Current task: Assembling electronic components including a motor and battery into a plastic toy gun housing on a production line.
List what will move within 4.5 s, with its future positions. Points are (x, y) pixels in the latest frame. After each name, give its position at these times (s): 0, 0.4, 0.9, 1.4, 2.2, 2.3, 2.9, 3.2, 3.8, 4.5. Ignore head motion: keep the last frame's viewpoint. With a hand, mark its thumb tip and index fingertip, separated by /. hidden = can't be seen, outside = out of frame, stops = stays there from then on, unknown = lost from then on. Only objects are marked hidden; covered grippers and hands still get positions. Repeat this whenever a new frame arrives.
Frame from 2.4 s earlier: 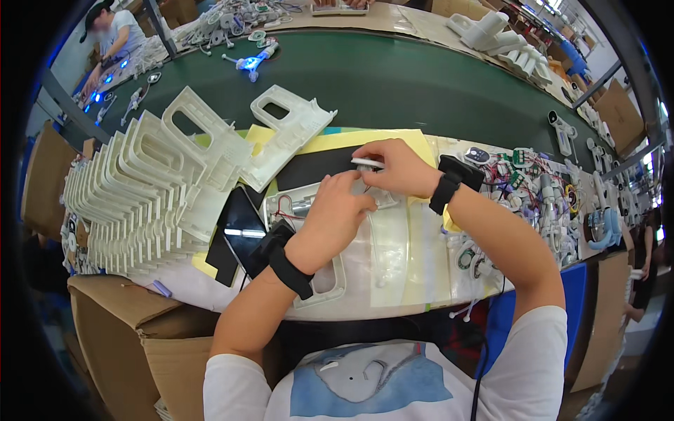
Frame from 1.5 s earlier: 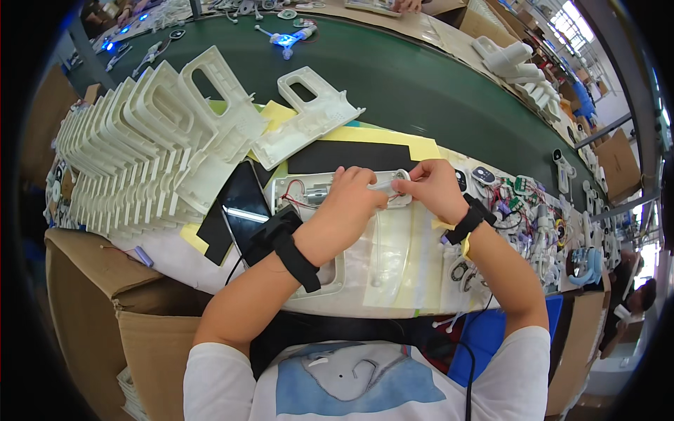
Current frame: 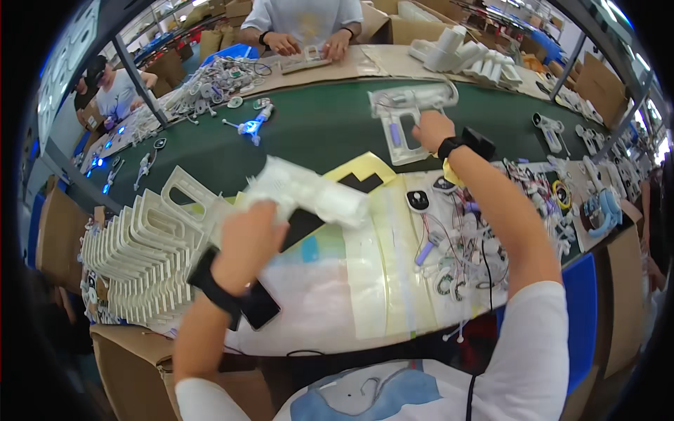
white toy gun housing half: (409, 114) (401, 128) (446, 126) stops
white toy gun housing half: (300, 198) (329, 264) (335, 268) (329, 277) (333, 267) (327, 273) (329, 291) (331, 275) (350, 269) (348, 290)
wired motor, battery and LED assembly: (405, 102) (402, 120) (422, 119) (441, 118) stops
wired motor, battery and LED assembly: (254, 123) (254, 123) (254, 123) (258, 124) (289, 141) (283, 140) (319, 141) (291, 144) (324, 144) (295, 195)
left hand: (276, 227)/(267, 214) (347, 312)/(330, 294) (323, 272)/(320, 251) (315, 271)/(318, 262) (307, 271)/(313, 265) (305, 271)/(311, 265) (324, 271)/(324, 264) (319, 268)/(321, 259) (338, 280)/(339, 253) (284, 220)/(274, 192)
right hand: (409, 134)/(419, 132) (407, 141)/(414, 137) (350, 106)/(354, 99) (253, 158)/(249, 130) (316, 131)/(314, 128) (291, 134)/(287, 130) (268, 128)/(269, 118) (257, 114)/(255, 107) (334, 99)/(331, 89) (289, 241)/(290, 190)

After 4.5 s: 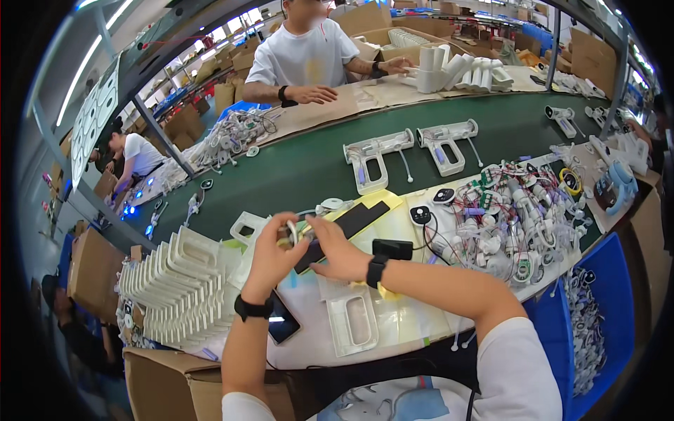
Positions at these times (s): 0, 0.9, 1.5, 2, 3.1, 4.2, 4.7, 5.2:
white toy gun housing half: (353, 297) (353, 297) (357, 283) (354, 281) (359, 283) (356, 284) (357, 284) (368, 281)
wired motor, battery and LED assembly: (313, 221) (348, 250) (342, 259) (341, 257) (346, 257) (331, 262) (326, 264) (337, 258)
black foam strip on yellow backing: (348, 222) (348, 222) (348, 222) (348, 222) (357, 213) (308, 246) stops
left hand: (305, 243)/(295, 220) (330, 272)/(330, 246) (315, 302)/(306, 277) (321, 311)/(316, 279) (327, 239)/(329, 216) (342, 303)/(343, 304) stops
right hand: (313, 263)/(310, 218) (363, 244)/(362, 229) (361, 322)/(342, 303) (360, 325)/(339, 308) (361, 323)/(339, 305) (349, 340)/(349, 321) (346, 347)/(345, 321) (342, 344)/(347, 314)

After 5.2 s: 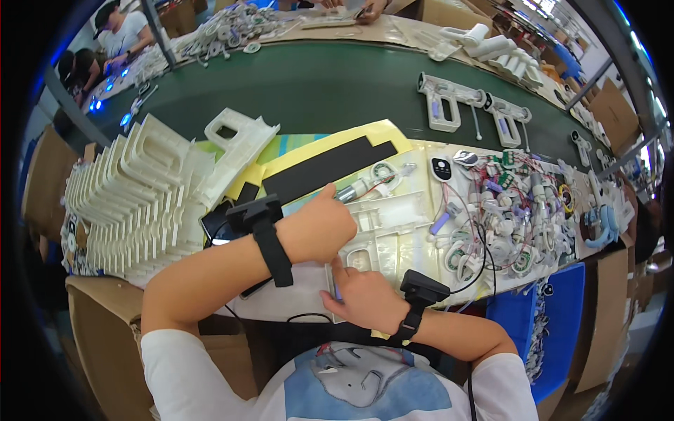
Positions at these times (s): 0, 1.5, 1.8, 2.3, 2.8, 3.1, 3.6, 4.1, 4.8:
white toy gun housing half: (374, 225) (355, 234) (354, 234) (358, 237) (356, 239) (344, 246) (353, 240) (348, 245) (336, 244)
wired motor, battery and LED assembly: (354, 191) (337, 178) (345, 184) (338, 183) (332, 182) (345, 168) (302, 180) (307, 183) (307, 189)
left hand: (327, 243)/(328, 244) (370, 256)/(366, 212) (371, 253)/(367, 211) (367, 254)/(364, 211) (366, 254)/(365, 211) (337, 191)/(336, 170) (354, 265)/(347, 219) (352, 277)/(343, 231) (348, 283)/(342, 255)
right hand: (326, 296)/(337, 260) (333, 140)/(320, 128) (365, 146)/(334, 134) (374, 180)/(368, 145) (378, 148)/(371, 137) (370, 183)/(373, 167) (431, 226)/(410, 217) (376, 246)/(365, 239) (379, 248)/(364, 248)

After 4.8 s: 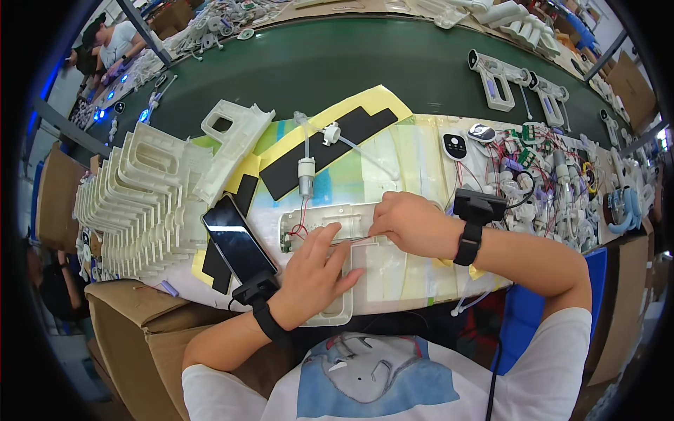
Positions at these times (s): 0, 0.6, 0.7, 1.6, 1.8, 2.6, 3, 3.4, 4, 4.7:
white toy gun housing half: (342, 232) (347, 227) (349, 224) (343, 211) (344, 208) (341, 225) (336, 228) (345, 223) (341, 215) (355, 216)
wired motor, battery and LED assembly: (306, 175) (304, 177) (308, 175) (313, 169) (318, 166) (337, 195) (327, 184) (335, 203) (330, 212) (344, 213)
left hand: (355, 273)/(346, 245) (355, 272)/(346, 245) (360, 267)/(352, 238) (359, 251)/(348, 226) (360, 246)/(350, 222) (336, 223)/(330, 195) (327, 196)/(326, 178) (338, 237)/(343, 203) (391, 252)/(388, 213) (393, 251)/(388, 215)
right hand: (389, 234)/(372, 235) (353, 174)/(336, 159) (339, 148)/(314, 127) (332, 135)/(329, 134) (338, 119)/(332, 114) (378, 228)/(382, 216) (376, 227)/(385, 222) (382, 220)/(385, 203) (382, 151)/(397, 145) (401, 180)/(411, 173)

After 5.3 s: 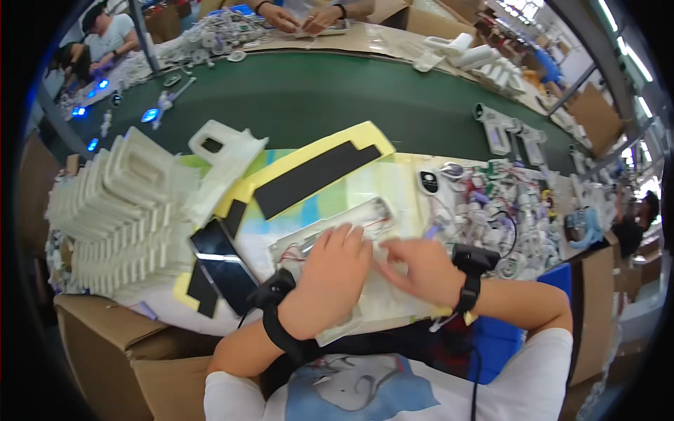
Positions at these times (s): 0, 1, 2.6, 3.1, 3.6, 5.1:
white toy gun housing half: (332, 242) (450, 105) (496, 128) stops
white toy gun housing half: (227, 163) (316, 221) (350, 236) (350, 236) (350, 236) (347, 222)
wired motor, battery and LED assembly: (321, 238) (450, 96) (497, 120) stops
wired motor, battery and LED assembly: (437, 216) (437, 216) (430, 216) (450, 209) (495, 205) (327, 184)
left hand: (360, 267)/(366, 241) (313, 257)/(296, 249) (417, 192)/(431, 190) (450, 189)/(443, 185) (504, 208)/(506, 188) (309, 251)/(302, 212)
right hand: (375, 266)/(389, 245) (457, 119)/(457, 121) unknown

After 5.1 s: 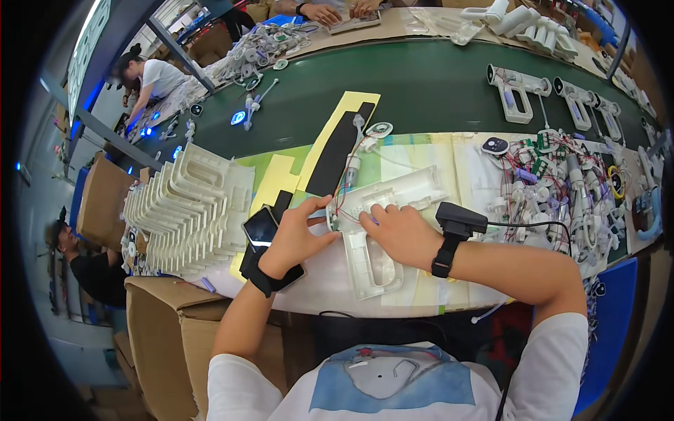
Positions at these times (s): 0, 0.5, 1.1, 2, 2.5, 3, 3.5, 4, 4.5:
white toy gun housing half: (381, 208) (380, 209) (378, 219) (405, 209) (383, 220) (359, 211) (354, 212) (345, 213) (346, 214)
wired motor, battery and LED assembly: (352, 174) (349, 178) (344, 177) (354, 176) (349, 179) (338, 176) (328, 177) stops
left hand: (338, 236)/(331, 201) (342, 236)/(326, 205) (343, 226)/(344, 191) (373, 232)/(378, 231) (353, 245)/(355, 240) (373, 233)/(331, 188) (361, 237)/(338, 200) (358, 238)/(347, 219) (359, 238)/(349, 220)
right hand: (382, 235)/(373, 218) (384, 235)/(371, 215) (377, 221)/(370, 195) (384, 264)/(378, 246) (402, 200)/(398, 183) (371, 129)/(372, 115) (377, 199)/(366, 193) (384, 204)/(372, 210) (381, 206)/(371, 213)

